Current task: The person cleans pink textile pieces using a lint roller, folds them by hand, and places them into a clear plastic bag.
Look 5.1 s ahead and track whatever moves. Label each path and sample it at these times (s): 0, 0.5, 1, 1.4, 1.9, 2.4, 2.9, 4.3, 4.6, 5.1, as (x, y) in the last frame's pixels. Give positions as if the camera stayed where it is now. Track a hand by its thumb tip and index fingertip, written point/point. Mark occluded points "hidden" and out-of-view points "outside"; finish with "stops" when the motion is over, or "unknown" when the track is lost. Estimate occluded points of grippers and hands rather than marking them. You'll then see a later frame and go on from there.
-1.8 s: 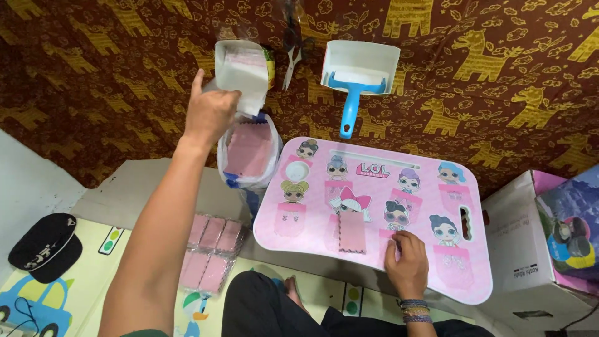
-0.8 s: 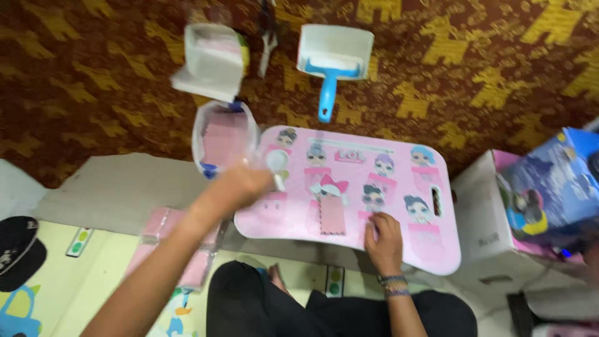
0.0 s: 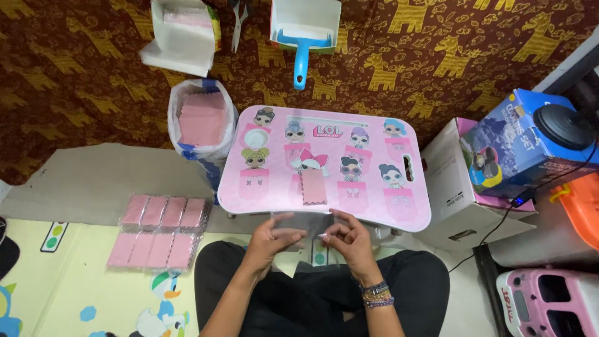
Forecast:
folded pink cloth: (314, 186) (314, 186) (306, 193) (369, 209) (351, 201) (339, 215) (339, 220) (318, 224) (314, 229) (306, 232)
clear plastic bag: (304, 227) (309, 228) (310, 220) (316, 216) (320, 215) (317, 213) (323, 215) (318, 227) (318, 231) (316, 233)
left hand: (295, 235)/(293, 215) (289, 232)/(286, 215) (288, 218)/(284, 201) (296, 216)/(291, 196) (305, 219)/(300, 198) (302, 220)/(297, 199) (305, 222)/(299, 200) (298, 218)/(311, 203) (300, 223)/(314, 211) (304, 228)/(317, 216)
right hand: (326, 238)/(329, 212) (332, 196)/(332, 186) (294, 224)/(292, 197) (373, 208)/(375, 203) (357, 202)/(361, 192) (349, 208)/(348, 206) (346, 212)/(346, 213) (332, 221)/(335, 217) (332, 223)/(334, 218) (329, 227)/(331, 219)

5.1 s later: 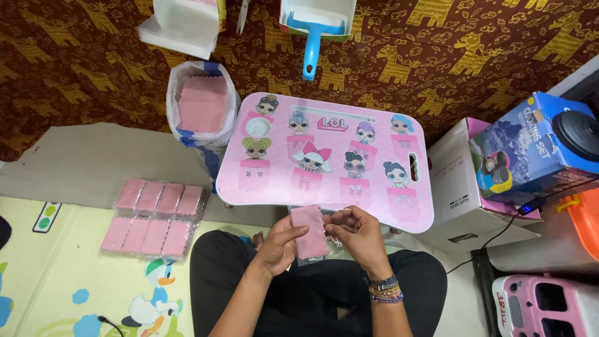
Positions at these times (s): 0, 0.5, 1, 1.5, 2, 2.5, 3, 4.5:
folded pink cloth: (309, 231) (305, 223) (299, 216) (316, 222) (318, 223) (316, 231) (317, 236) (319, 225)
clear plastic bag: (318, 232) (323, 226) (302, 218) (316, 214) (319, 213) (317, 219) (318, 224) (320, 233)
left hand: (306, 227)/(319, 215) (299, 212)/(313, 203) (287, 208)/(296, 192) (303, 220)/(307, 201) (305, 217)/(308, 211) (301, 222)/(306, 215) (297, 224)/(304, 215) (298, 222)/(302, 210)
right hand: (332, 226)/(334, 219) (357, 211)/(367, 200) (327, 223)/(322, 214) (340, 216)/(333, 209) (333, 223)/(328, 213) (336, 228)/(328, 218) (344, 227)/(334, 220) (342, 230)/(340, 221)

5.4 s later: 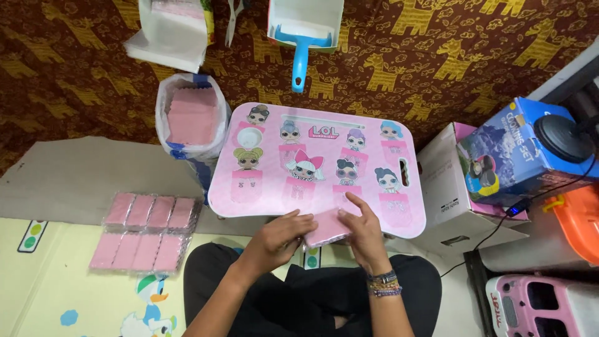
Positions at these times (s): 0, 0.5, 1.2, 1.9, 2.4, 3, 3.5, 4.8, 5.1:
folded pink cloth: (325, 227) (320, 214) (263, 189) (109, 259) (101, 256) (103, 255) (98, 257) stops
clear plastic bag: (325, 229) (320, 212) (263, 189) (109, 259) (101, 256) (103, 255) (98, 257) stops
pink cloth with grey back: (192, 119) (192, 119) (192, 119) (192, 119) (192, 119) (192, 119) (192, 119) (208, 166) (274, 227)
left hand: (301, 240)/(316, 223) (301, 215)/(300, 200) (243, 202)/(240, 192) (101, 276)/(97, 276) (114, 271)/(109, 271) (119, 267)/(105, 275) (140, 157)/(139, 149) (214, 196)/(218, 190) (260, 249)/(274, 237)
right hand: (342, 214)/(346, 194) (338, 210)/(350, 183) (316, 200)/(319, 183) (229, 210)/(229, 189) (220, 208)/(218, 186) (217, 208)/(216, 185) (220, 209)/(222, 186) (238, 202)/(244, 178) (276, 232)/(275, 195)

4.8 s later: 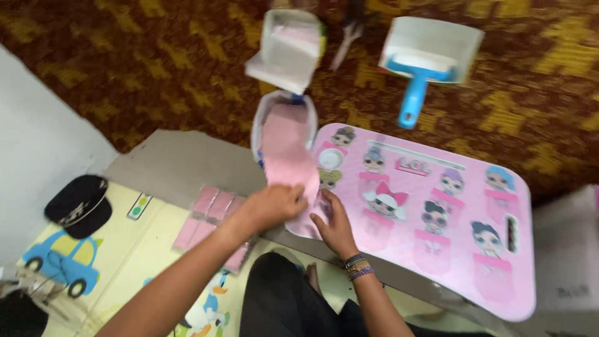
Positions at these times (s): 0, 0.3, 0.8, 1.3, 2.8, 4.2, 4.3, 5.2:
pink cloth with grey back: (292, 176) (349, 257) (398, 236) (390, 218) stops
blue lint roller: (420, 78) (420, 78) (420, 78) (420, 78) (419, 82) (411, 192) (411, 192) (398, 239)
left hand: (294, 208)/(299, 203) (335, 279)/(352, 272) (359, 227)/(363, 214) (361, 251)/(358, 229) (351, 229)/(355, 221) (346, 258)/(357, 235) (347, 257)/(356, 236) (353, 256)/(354, 237)
right hand: (311, 217)/(321, 193) (348, 261)/(352, 220) (419, 238)/(428, 217) (411, 257)/(418, 245) (431, 89)/(414, 88) (416, 208)/(421, 195) (416, 209)/(421, 196) (406, 262)/(412, 246)

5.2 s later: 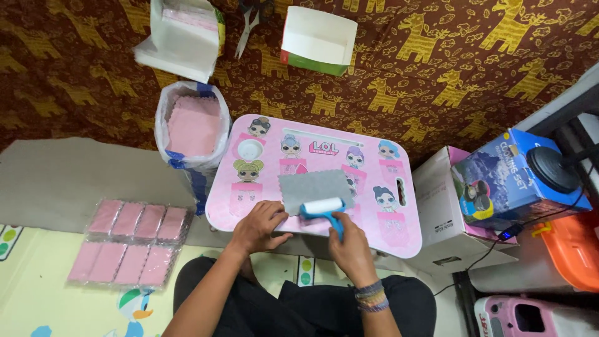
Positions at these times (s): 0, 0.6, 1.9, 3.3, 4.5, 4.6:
blue lint roller: (324, 211) (310, 172) (294, 172) (312, 178) (333, 205) (331, 194)
left hand: (287, 236)/(286, 217) (287, 238)/(285, 219) (263, 192)/(261, 192) (286, 216)/(274, 189) stops
right hand: (333, 229)/(336, 214) (315, 190)/(318, 177) (295, 190)/(298, 177) (318, 195)/(321, 182) (342, 220)/(344, 207) (337, 210)/(340, 197)

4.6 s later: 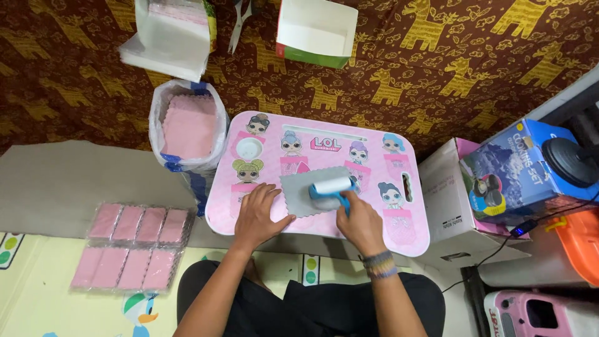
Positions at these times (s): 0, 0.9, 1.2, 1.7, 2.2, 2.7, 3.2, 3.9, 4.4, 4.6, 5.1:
blue lint roller: (334, 191) (344, 211) (353, 205) (336, 163) (349, 199) (334, 206) (319, 168) (332, 221) (306, 173) (306, 173) (319, 223)
left hand: (292, 219)/(278, 190) (291, 216)/(286, 202) (290, 217)/(286, 202) (291, 217)/(286, 202) (290, 217)/(285, 202) (291, 216)/(285, 203) (291, 217)/(283, 204) (284, 209)/(277, 200) (281, 205)/(273, 198) (279, 203)/(272, 195) (272, 195)/(267, 189)
right hand: (341, 208)/(344, 195) (355, 234)/(356, 217) (363, 219)/(364, 206) (344, 182)/(346, 168) (358, 223)/(361, 206) (344, 221)/(345, 207) (324, 187)/(327, 173) (339, 240)/(341, 224) (311, 193)/(313, 179) (310, 195)/(313, 178) (325, 246)/(329, 227)

